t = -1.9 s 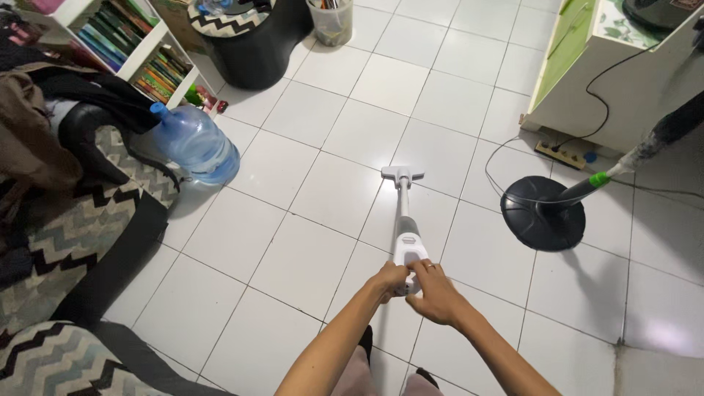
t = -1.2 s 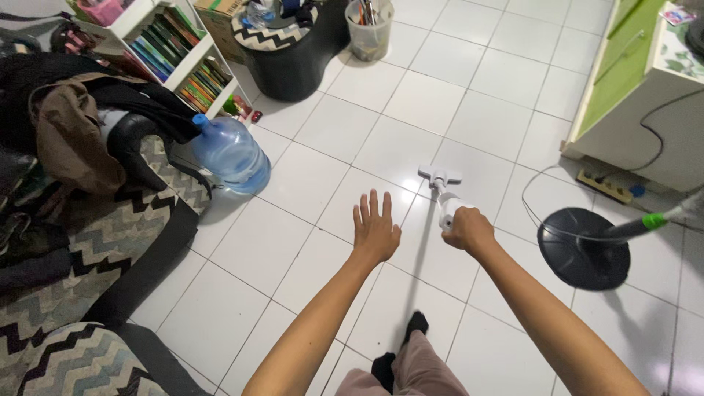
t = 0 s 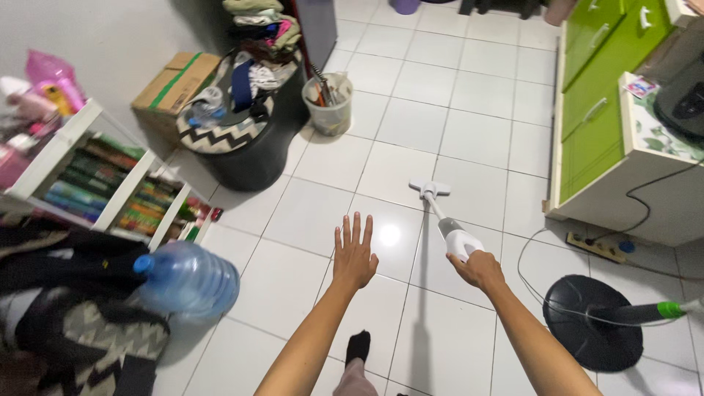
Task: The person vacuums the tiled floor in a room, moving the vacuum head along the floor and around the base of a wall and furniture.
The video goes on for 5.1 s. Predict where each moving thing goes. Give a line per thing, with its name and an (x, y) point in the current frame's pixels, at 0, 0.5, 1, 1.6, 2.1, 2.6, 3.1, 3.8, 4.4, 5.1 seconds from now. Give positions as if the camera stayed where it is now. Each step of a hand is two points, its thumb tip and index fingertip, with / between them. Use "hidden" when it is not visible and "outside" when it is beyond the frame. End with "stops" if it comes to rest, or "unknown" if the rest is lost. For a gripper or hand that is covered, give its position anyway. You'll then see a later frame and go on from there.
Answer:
white stick vacuum cleaner: (450, 228) (430, 220) (445, 153) (461, 102) (443, 85) (451, 44) (453, 30) (481, 2) outside outside
left hand: (372, 256)/(366, 217) (358, 222)/(355, 185) (377, 158)/(373, 127) (402, 119)/(394, 95) (409, 93)/(406, 70) (405, 48)/(403, 27) (405, 29)/(404, 10) (427, 10)/outside outside outside
right hand: (447, 257)/(468, 273) (427, 258)/(446, 271) (442, 185)/(458, 196) (455, 129)/(470, 140) (434, 110)/(445, 123) (439, 63)/(450, 74) (440, 46)/(450, 59) (469, 20)/(479, 30) (473, 14)/(483, 25) (491, 9)/(500, 18)

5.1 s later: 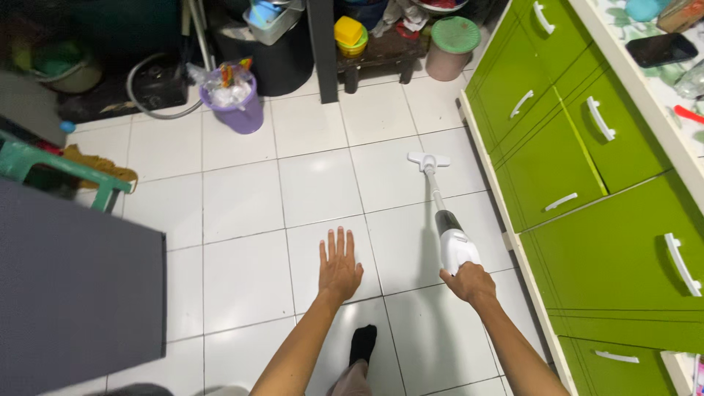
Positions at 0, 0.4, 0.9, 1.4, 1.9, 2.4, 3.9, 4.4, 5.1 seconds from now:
white stick vacuum cleaner: (448, 222) (453, 235) (443, 185) (435, 154) (444, 187) (446, 196) (411, 164) (373, 115) (374, 110)
left hand: (360, 265)/(347, 232) (375, 238)/(361, 209) (384, 218)/(367, 192) (387, 212)/(371, 190) (390, 216)/(373, 193) (396, 214)/(379, 191) (378, 192)/(359, 171) (347, 168)/(328, 149) (339, 147)/(318, 130)
right hand: (441, 275)/(461, 283) (467, 294)/(488, 299) (456, 228)/(472, 229) (443, 193)/(460, 194) (457, 236)/(474, 237) (472, 242)/(489, 241) (442, 201)/(455, 197) (396, 142)/(407, 136) (403, 136)/(411, 129)

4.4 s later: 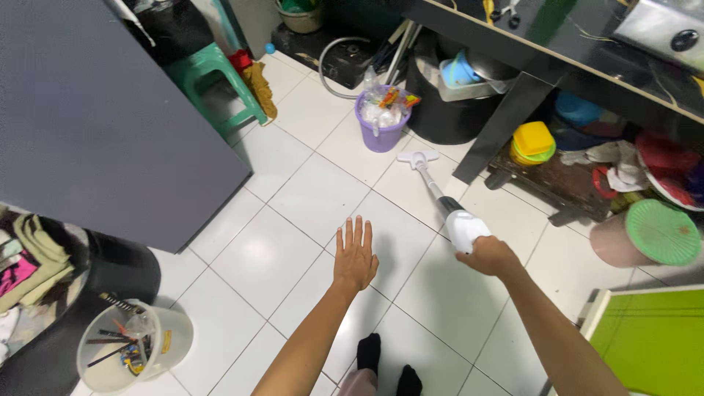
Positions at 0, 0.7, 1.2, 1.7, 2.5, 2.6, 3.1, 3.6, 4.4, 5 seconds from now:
white stick vacuum cleaner: (450, 207) (454, 201) (442, 229) (415, 199) (385, 213) (379, 198) (376, 129) (429, 111) (428, 68) (333, 61)
left hand: (374, 257)/(365, 223) (381, 226)/(370, 194) (398, 228)/(388, 196) (356, 245)/(343, 215) (322, 226)/(308, 197) (319, 217)/(304, 189) (325, 157)/(307, 131) (397, 146)/(379, 121) (390, 140)/(371, 118) (316, 87)/(289, 73)
right hand: (458, 257)/(478, 254) (470, 255)/(489, 249) (472, 295)/(493, 289) (437, 254)/(456, 248) (411, 277)/(434, 271) (406, 254)/(425, 252) (403, 174)/(420, 170) (453, 149)/(469, 148) (449, 107)/(466, 107) (395, 77)/(397, 69)

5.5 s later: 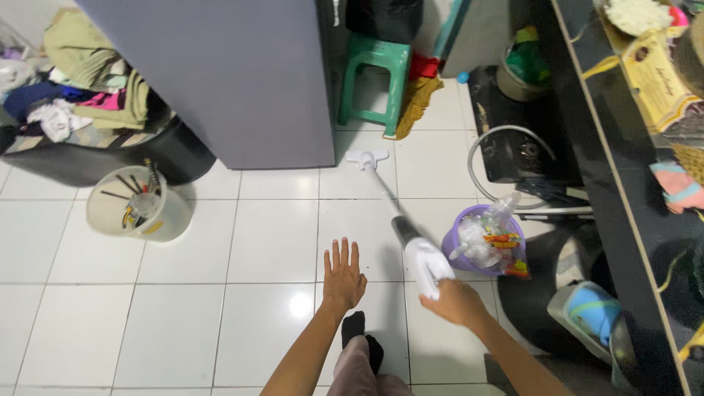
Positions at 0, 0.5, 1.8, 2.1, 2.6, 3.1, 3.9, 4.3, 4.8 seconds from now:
white stick vacuum cleaner: (406, 230) (419, 214) (354, 253) (334, 242) (319, 246) (283, 239) (254, 229) (256, 248) (301, 317)
left hand: (362, 276)/(352, 244) (362, 280)/(348, 249) (320, 312)/(296, 286) (303, 316)/(278, 291) (296, 300)/(268, 282) (266, 273)/(235, 256) (242, 314)/(209, 301) (248, 324)/(215, 311) (276, 349)/(238, 341)
right hand: (422, 301)/(440, 289) (429, 275)/(451, 271) (389, 319)/(406, 303) (367, 305)/(385, 291) (374, 296)/(385, 276) (345, 272)/(355, 254) (306, 263)/(316, 248) (313, 286)/(324, 270) (385, 325)/(381, 303)

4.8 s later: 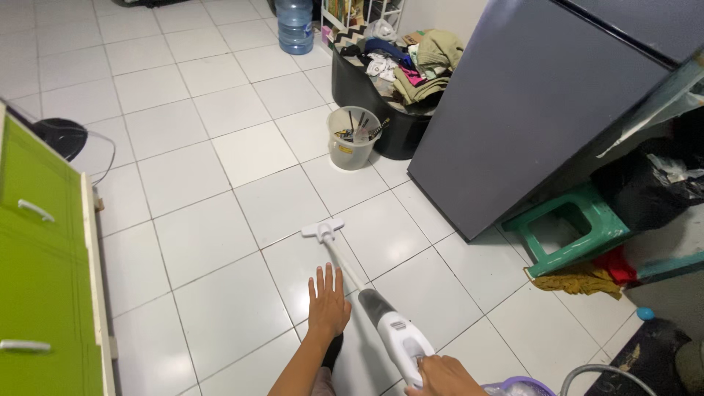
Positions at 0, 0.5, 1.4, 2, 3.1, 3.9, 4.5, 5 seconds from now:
white stick vacuum cleaner: (375, 306) (373, 309) (318, 268) (296, 271) (275, 156) (227, 111) (244, 161) (246, 173)
left hand: (345, 301)/(336, 269) (325, 316)/(312, 284) (249, 311)/(239, 279) (199, 294)/(186, 263) (230, 178)/(218, 154) (189, 162)/(176, 138) (198, 176)/(186, 153) (210, 194)/(199, 170)
right hand: (417, 388)/(429, 373) (422, 367)/(420, 361) (322, 337)/(344, 337) (305, 338)/(329, 329) (294, 196)/(314, 195) (228, 147)/(247, 149) (267, 202)/(282, 198) (272, 214)/(289, 210)

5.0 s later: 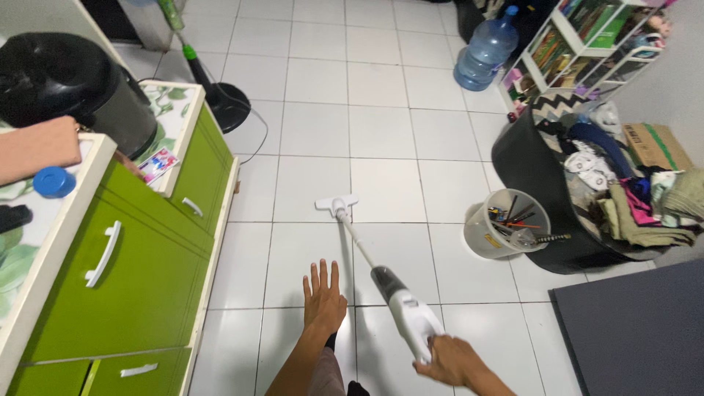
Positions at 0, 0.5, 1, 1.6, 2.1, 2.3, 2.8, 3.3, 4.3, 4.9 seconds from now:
white stick vacuum cleaner: (387, 283) (370, 232) (311, 189) (326, 288) (362, 384) (361, 366) (327, 375) outside outside outside
left hand: (339, 300)/(332, 264) (319, 301)/(311, 269) (280, 297)/(268, 269) (291, 353)/(279, 317) outside/(304, 360) outside/(300, 380) outside outside outside outside
right hand: (418, 367)/(435, 358) (387, 296)/(405, 292) (315, 241)/(335, 242) (352, 372)/(371, 359) outside outside outside outside outside outside

